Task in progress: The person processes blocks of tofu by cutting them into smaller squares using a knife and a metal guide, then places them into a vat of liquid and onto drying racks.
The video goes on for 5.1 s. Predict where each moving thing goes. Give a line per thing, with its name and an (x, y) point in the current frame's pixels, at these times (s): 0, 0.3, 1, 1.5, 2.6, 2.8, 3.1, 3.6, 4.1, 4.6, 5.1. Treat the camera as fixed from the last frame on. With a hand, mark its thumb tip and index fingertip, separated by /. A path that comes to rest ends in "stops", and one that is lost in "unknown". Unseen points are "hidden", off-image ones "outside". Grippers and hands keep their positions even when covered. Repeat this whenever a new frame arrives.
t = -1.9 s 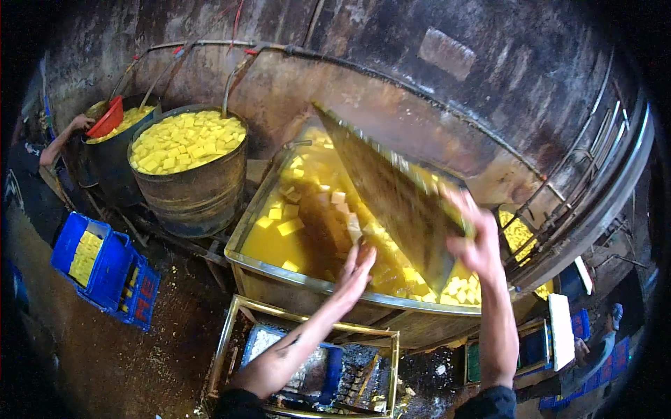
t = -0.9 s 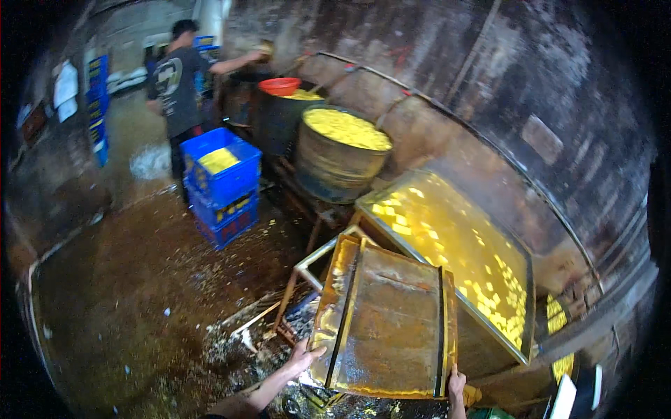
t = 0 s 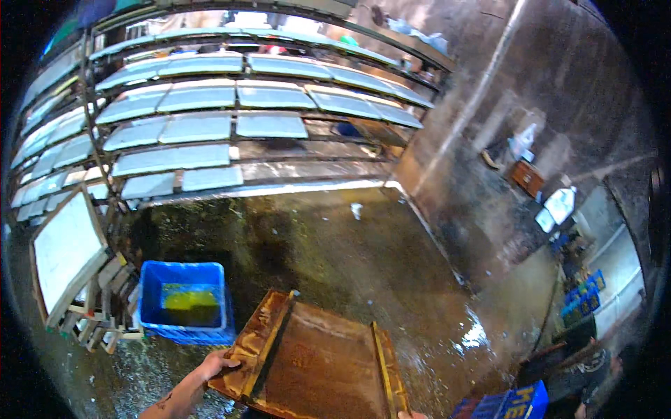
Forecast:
brown wooden board: (315, 367) (315, 282) (357, 172) (391, 148) (385, 147) (385, 147) (385, 147) hidden hidden hidden hidden
white tofu slab on its board: (275, 96) (275, 96) (275, 96) (275, 96) (275, 96) (275, 96) (275, 96) (275, 96) (275, 96) (262, 113) (263, 123)
left hand: (240, 363)/(244, 353) (241, 298)/(240, 286) (318, 169)/(316, 171) (362, 146)/(359, 151) (371, 161)/(363, 157) (357, 198)/(350, 203) (345, 230)/(344, 236) (318, 194)/(313, 199) (290, 166)/(284, 170) (234, 144)/(227, 141) (236, 143)/(229, 142)
right hand: (408, 418)/(404, 412) (399, 324)/(397, 326) (413, 204)/(414, 206) (428, 169)/(430, 170) (403, 146)/(403, 147) (401, 149)/(401, 148) (382, 156)/(380, 157) (294, 137)/(291, 133) (290, 133)/(287, 134) (298, 119)/(293, 125) (302, 120)/(297, 127)

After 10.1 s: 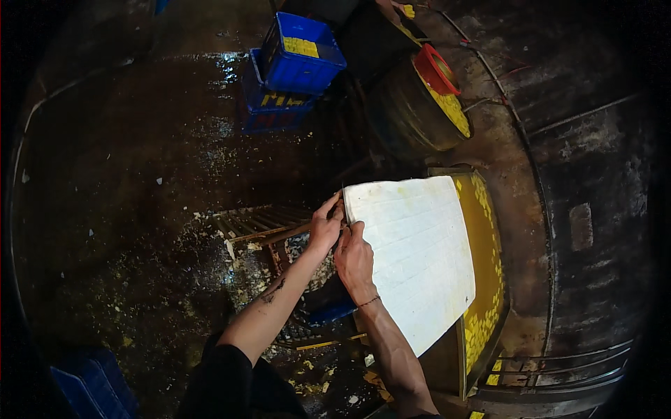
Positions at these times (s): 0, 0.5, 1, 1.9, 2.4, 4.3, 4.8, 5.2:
knife with dark handle: (345, 215) (369, 295) (385, 366) (442, 369) (461, 315) (402, 401) (356, 342) (424, 254)
strip of white tofu trimming: hidden hidden hidden hidden hidden (430, 365) (283, 251) hidden
left hand: (338, 203)/(337, 190) (368, 252)/(361, 249) (382, 332)/(377, 331) (388, 225)/(386, 211) (439, 324)/(448, 317) (425, 372)/(417, 368) (296, 241)/(293, 251) (316, 194)/(313, 193)
right hand: (344, 231)/(352, 232) (370, 313)/(377, 312) (384, 375)/(389, 369) (430, 383)/(431, 381) (456, 320)/(454, 319) (393, 407)/(405, 402) (335, 359)/(344, 357) (405, 259)/(410, 263)

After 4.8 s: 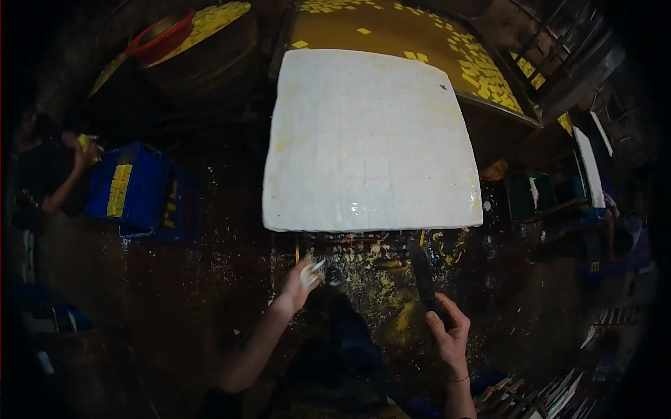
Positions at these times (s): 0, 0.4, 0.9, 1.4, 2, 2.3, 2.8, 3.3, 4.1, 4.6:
knife with dark handle: (424, 278) (359, 153) (280, 76) (280, 92) (273, 237) (276, 289) (405, 344) (388, 305) (536, 162) (479, 196)
yellow slatted metal cutting guide: (356, 249) (356, 249) (356, 249) (356, 249) (356, 249) (356, 249) (362, 256) (315, 278) (425, 175) (393, 144)
strip of white tofu trimming: hidden hidden hidden hidden (276, 186) (297, 275) hidden hidden hidden hidden
left hand: (305, 259)/(314, 260) (260, 213)/(258, 212) (294, 82)/(294, 73) (294, 68)/(296, 70) (280, 183)/(284, 184) (292, 254)/(303, 267) (317, 253)/(300, 247) (285, 271)/(278, 266) (281, 237)/(282, 235) (280, 148)/(275, 141)
right hand: (428, 313)/(432, 296) (355, 189)/(363, 175) (274, 86)/(283, 82) (277, 103)/(283, 101) (268, 249)/(275, 236) (271, 317)/(280, 311) (397, 367)/(401, 360) (385, 325)/(385, 316) (525, 183)/(514, 184) (467, 221)/(470, 213)

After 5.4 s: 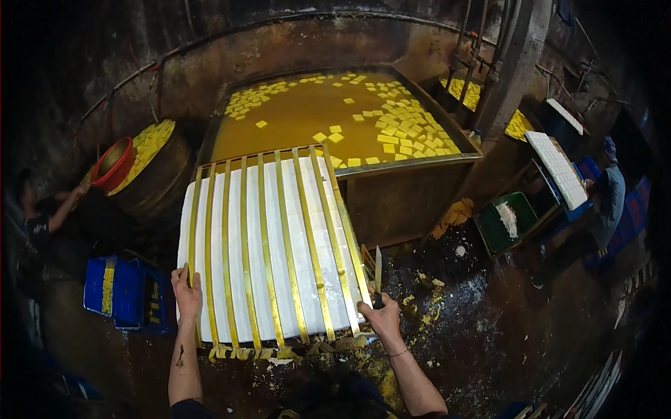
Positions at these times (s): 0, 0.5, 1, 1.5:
knife with dark handle: (377, 278) (392, 273) (392, 268) (326, 353)
yellow slatted metal cutting guide: (278, 251) (260, 257) (250, 262) (244, 262)
left hand: (195, 277)/(187, 266) (207, 343)/(205, 340) (210, 341)/(211, 338) (264, 350)/(240, 324)
right hand: (361, 306)/(367, 289) (371, 301)/(374, 289) (375, 298)/(375, 282) (347, 367)/(335, 350)

